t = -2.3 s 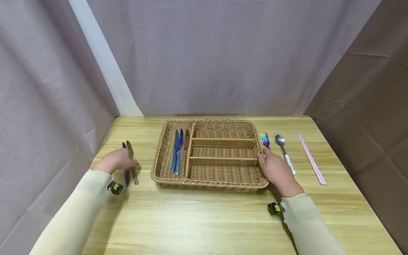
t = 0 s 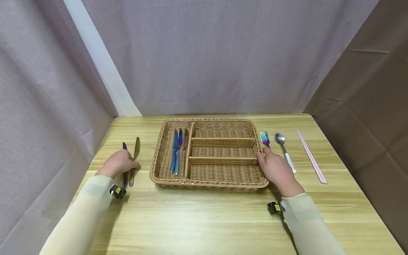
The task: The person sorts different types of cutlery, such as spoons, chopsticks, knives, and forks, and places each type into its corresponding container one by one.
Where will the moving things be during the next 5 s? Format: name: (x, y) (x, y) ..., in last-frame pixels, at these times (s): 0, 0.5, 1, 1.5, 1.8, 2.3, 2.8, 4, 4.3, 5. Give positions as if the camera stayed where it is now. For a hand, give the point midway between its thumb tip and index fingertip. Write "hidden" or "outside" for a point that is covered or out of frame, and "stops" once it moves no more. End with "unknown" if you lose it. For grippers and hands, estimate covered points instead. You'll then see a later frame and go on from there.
gold iridescent knife: (135, 161) (137, 159) (141, 152) (145, 146) (150, 143) (160, 138) (169, 139) (173, 146) (174, 146) (176, 149)
left hand: (144, 168) (146, 165) (148, 158) (151, 151) (156, 148) (166, 143) (175, 144) (179, 150) (180, 150) (183, 151)

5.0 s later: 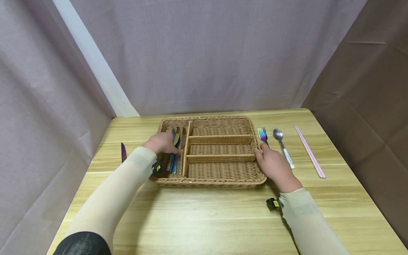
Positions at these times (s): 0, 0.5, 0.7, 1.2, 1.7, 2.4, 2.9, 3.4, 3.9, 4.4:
purple iridescent knife: (124, 157) (124, 157) (124, 157) (124, 157) (124, 157) (124, 157) (119, 165) (120, 165) (120, 162) (131, 150)
left hand: (181, 150) (182, 151) (181, 152) (181, 151) (176, 145) (131, 157) (129, 168) (132, 170) (134, 166) (143, 154)

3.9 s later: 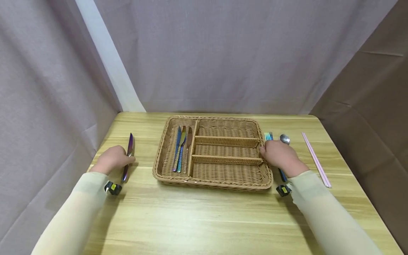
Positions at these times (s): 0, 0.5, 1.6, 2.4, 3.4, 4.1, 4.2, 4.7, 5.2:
purple iridescent knife: (128, 157) (140, 146) (173, 142) (173, 146) stops
left hand: (139, 162) (149, 151) (181, 147) (182, 148) (181, 149) (181, 141) (181, 137) (172, 132) (173, 135)

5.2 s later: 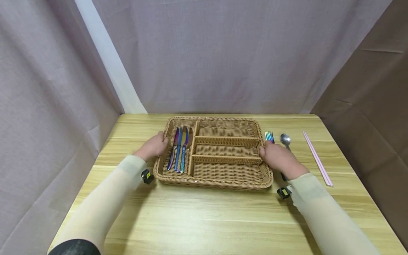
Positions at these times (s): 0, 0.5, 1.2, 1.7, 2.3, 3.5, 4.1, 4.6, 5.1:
rainbow iridescent fork: (276, 155) (276, 155) (276, 155) (276, 155) (276, 156) (277, 150) (275, 140) (259, 141) (242, 153)
right hand: (269, 148) (268, 147) (268, 147) (281, 146) (282, 155) (286, 149) (279, 142) (266, 145) (251, 156)

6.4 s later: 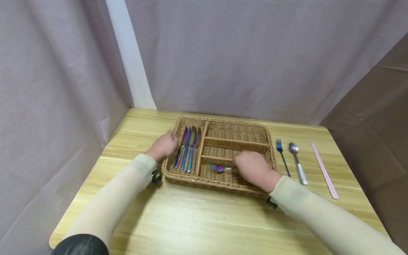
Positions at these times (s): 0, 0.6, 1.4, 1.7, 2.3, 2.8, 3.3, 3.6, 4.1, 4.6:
right hand: (243, 169) (244, 166) (242, 167) (244, 168) (258, 156) (282, 151) (290, 155) (292, 158) stops

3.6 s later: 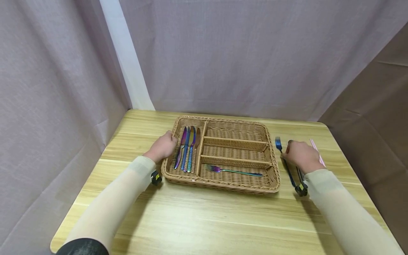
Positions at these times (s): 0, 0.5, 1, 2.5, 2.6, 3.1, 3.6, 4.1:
blue metal fork: (285, 161) (285, 161) (286, 161) (267, 145) (264, 145) (249, 154) (239, 163) (235, 175)
right hand: (291, 156) (293, 158) (293, 157) (272, 142) (269, 143) (254, 153) (244, 164) (242, 172)

